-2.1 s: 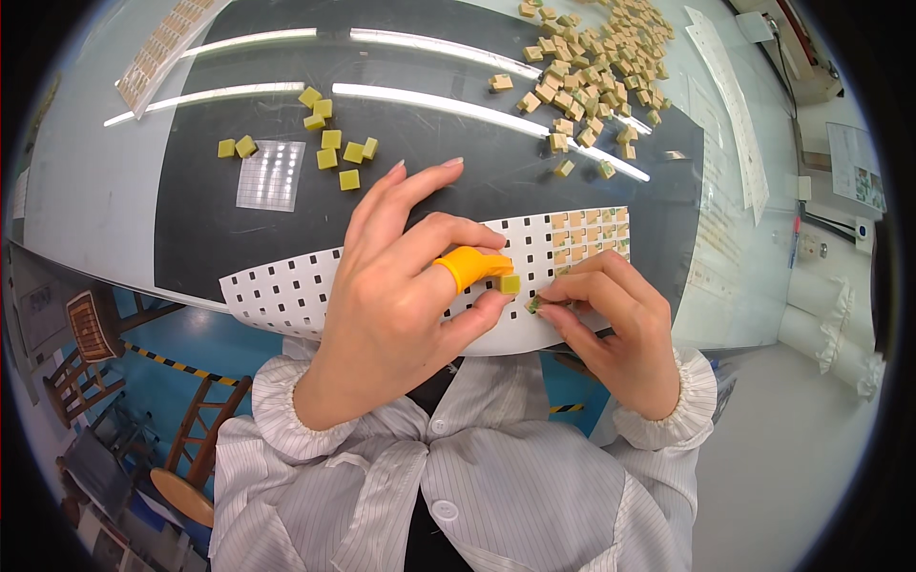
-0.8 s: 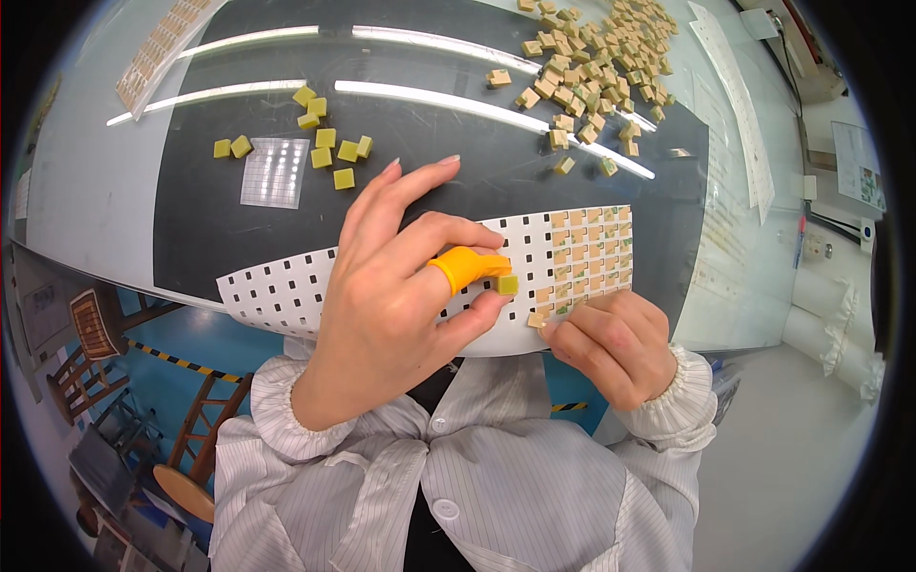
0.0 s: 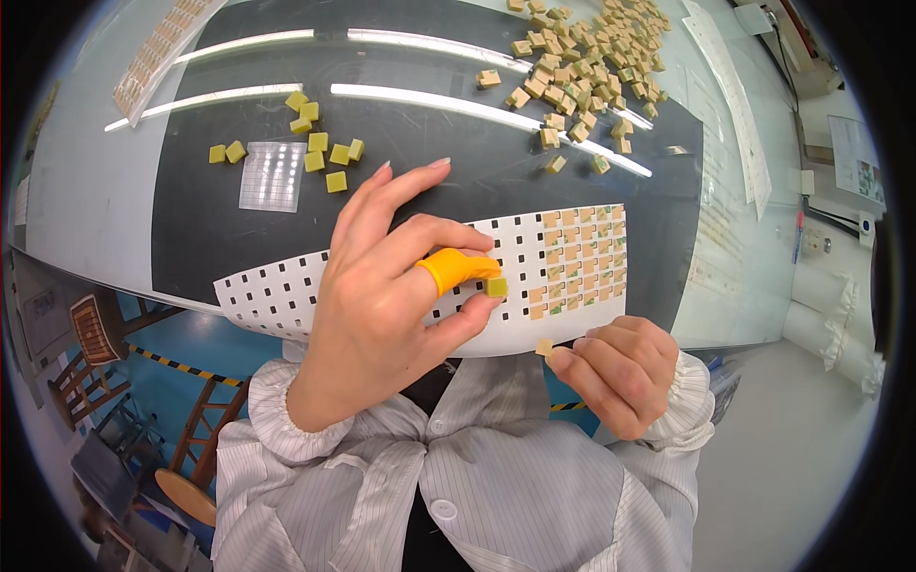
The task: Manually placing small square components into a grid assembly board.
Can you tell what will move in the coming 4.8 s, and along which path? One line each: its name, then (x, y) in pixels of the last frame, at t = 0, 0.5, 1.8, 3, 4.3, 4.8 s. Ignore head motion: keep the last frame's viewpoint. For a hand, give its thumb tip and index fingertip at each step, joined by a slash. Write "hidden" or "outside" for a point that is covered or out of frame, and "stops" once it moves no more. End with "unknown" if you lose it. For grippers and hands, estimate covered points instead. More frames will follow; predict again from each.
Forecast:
yellow-green cube: (497, 287) (474, 289) (489, 290) (499, 291) hidden (496, 288)
small tan sticker: (544, 347) (758, 158) hidden hidden hidden hidden
small tan sticker: hidden hidden hidden (532, 303) hidden (515, 277)
left hand: (466, 294)/(477, 269) (458, 298)/(459, 275) (462, 298)/(469, 271) (473, 300)/(475, 275) stops
right hand: (558, 352)/(558, 351) (766, 166)/(757, 169) (661, 185)/(662, 177) (539, 298)/(552, 295) (506, 293)/(527, 290) (527, 279)/(530, 268)

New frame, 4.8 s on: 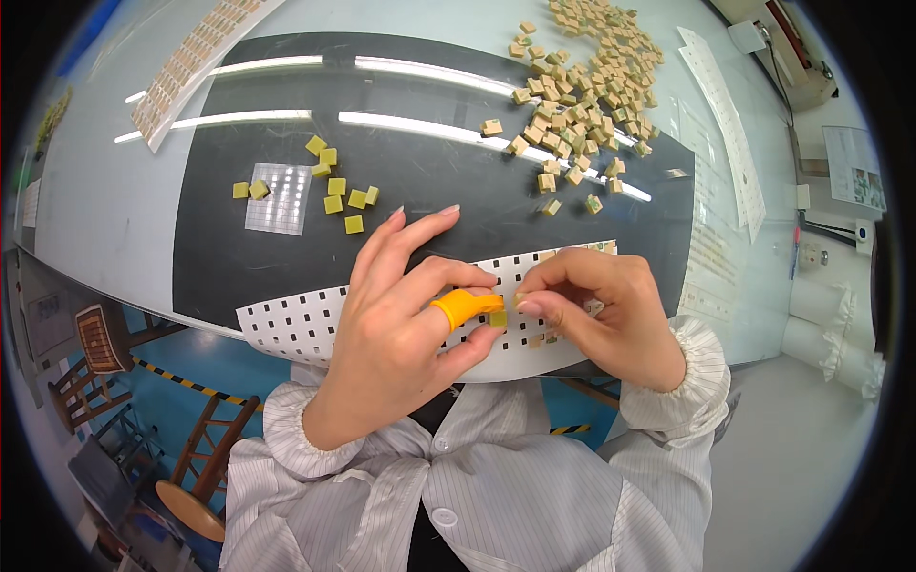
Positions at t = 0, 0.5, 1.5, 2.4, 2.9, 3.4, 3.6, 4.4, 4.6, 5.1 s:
small tan sticker: (515, 307) (534, 341) (534, 340) (522, 318) (512, 317) (503, 316) (504, 315) (506, 313) hidden hidden
right hand: (526, 309)/(529, 299) (555, 342)/(557, 326) (543, 355)/(554, 340) (535, 313)/(539, 318) unknown

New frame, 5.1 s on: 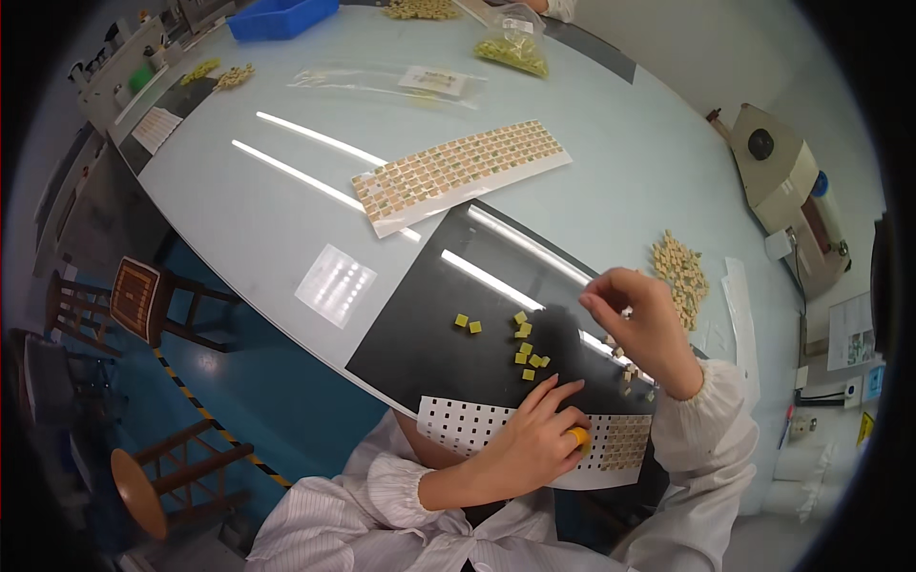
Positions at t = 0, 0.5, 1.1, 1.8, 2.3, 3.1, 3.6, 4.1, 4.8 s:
small tan sticker: hidden hidden hidden hidden (408, 155) (589, 445) stops
left hand: (580, 452)/(578, 442) (586, 451)/(584, 434) (585, 447)/(585, 431) (582, 444)/(583, 427) (582, 450)/(584, 435) (564, 451)/(568, 436) stops
right hand: (586, 301)/(593, 300) (379, 179)/(381, 174) (391, 181)/(395, 177) (385, 176)/(398, 178) (406, 145)/(412, 160) (599, 440)/(599, 450) (589, 447)/(591, 454) stops

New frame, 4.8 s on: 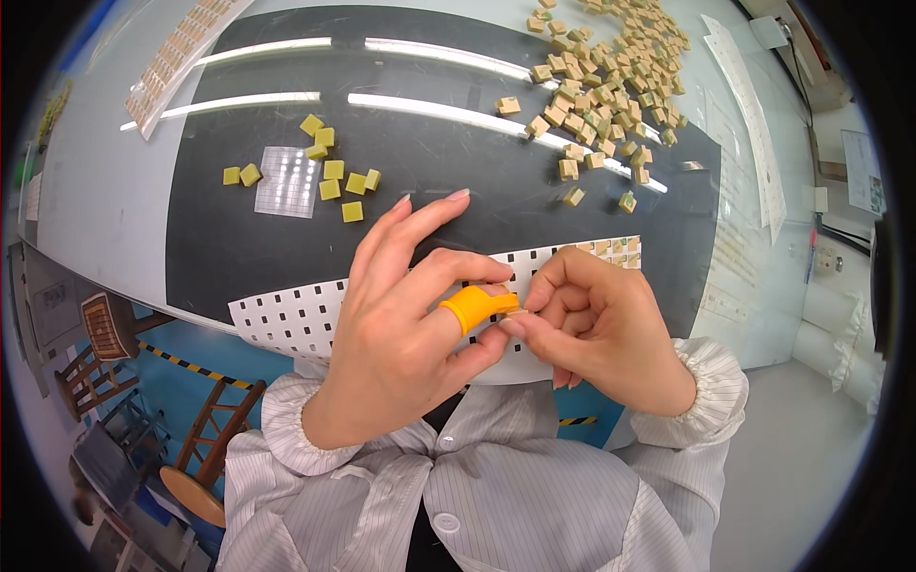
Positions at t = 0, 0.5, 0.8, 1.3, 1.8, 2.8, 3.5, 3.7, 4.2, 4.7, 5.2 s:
yellow-green cube: (510, 317) (509, 316) (519, 315) (491, 320) (461, 325) stops
yellow-green cube: (372, 179) (372, 179) (372, 179) (396, 178) (403, 168) (372, 232) (399, 199) (406, 202) (410, 205) (359, 190) (348, 199)
left hand: (489, 323)/(489, 304) (485, 324)/(490, 300) (499, 322)/(499, 301) (476, 349)/(460, 331) (454, 331)/(442, 311) stops
right hand: (520, 315)/(537, 315) (523, 329)/(543, 316) (582, 225)/(587, 220) (437, 185)/(412, 163) (430, 176)/(414, 149) (392, 238)/(376, 216) (439, 208)/(416, 188) (443, 208)/(416, 189) (438, 209)/(411, 183) (379, 202)/(365, 176) (363, 211)/(357, 185)

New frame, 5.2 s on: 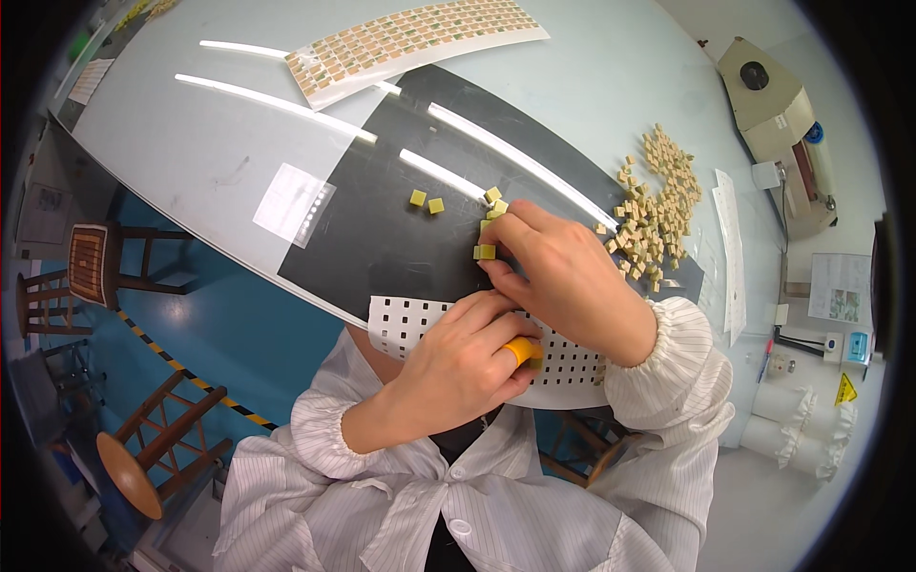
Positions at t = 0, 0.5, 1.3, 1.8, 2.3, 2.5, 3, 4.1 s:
yellow-green cube: (535, 362) (525, 338) hidden hidden hidden hidden hidden hidden
yellow-green cube: (485, 252) (600, 308) (574, 360) stops
left hand: (522, 369)/(525, 350) (512, 346)/(519, 331) (542, 363)/(563, 336) (550, 367)/(566, 344) (562, 380)/(554, 348) (555, 393)/(549, 359) (555, 391)/(555, 356) (550, 370)/(568, 351)
right hand: (495, 264)/(499, 245) (602, 320)/(609, 309) (581, 373)/(586, 351) (597, 377)/(607, 360) (587, 381)/(594, 363) (587, 383)/(592, 365) (586, 385)/(596, 363) (609, 372)/(619, 360)

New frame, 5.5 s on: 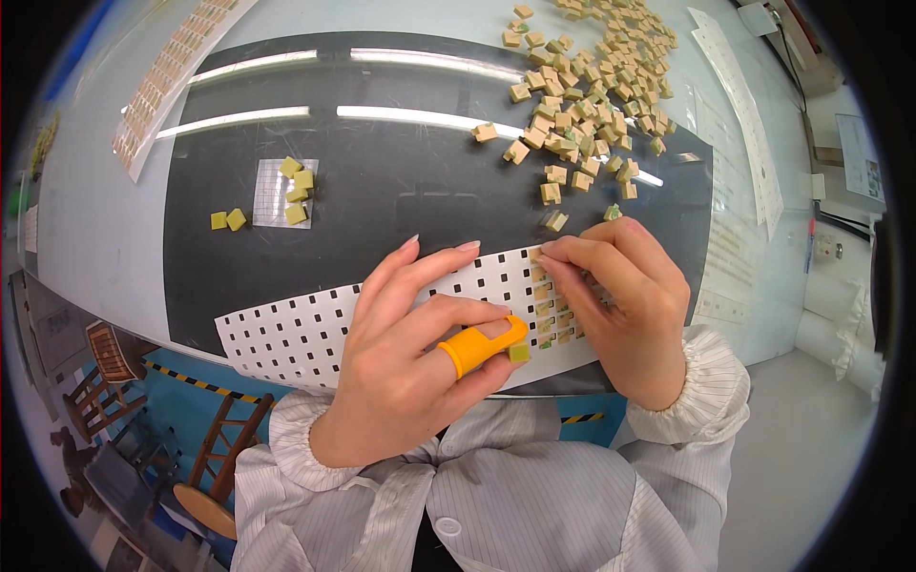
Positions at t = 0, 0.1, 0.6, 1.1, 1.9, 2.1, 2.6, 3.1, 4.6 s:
small tan sticker: (535, 253) (535, 253) (535, 253) (535, 253) (539, 258) (564, 302) (520, 352) (519, 352) hidden
right hand: (562, 261)/(563, 250) (562, 261)/(564, 250) (582, 246)/(579, 231) (564, 264)/(562, 249) (556, 261)/(569, 256) (568, 298)/(580, 297) (535, 349)/(543, 352) (535, 351)/(540, 352) (566, 281)/(572, 268)

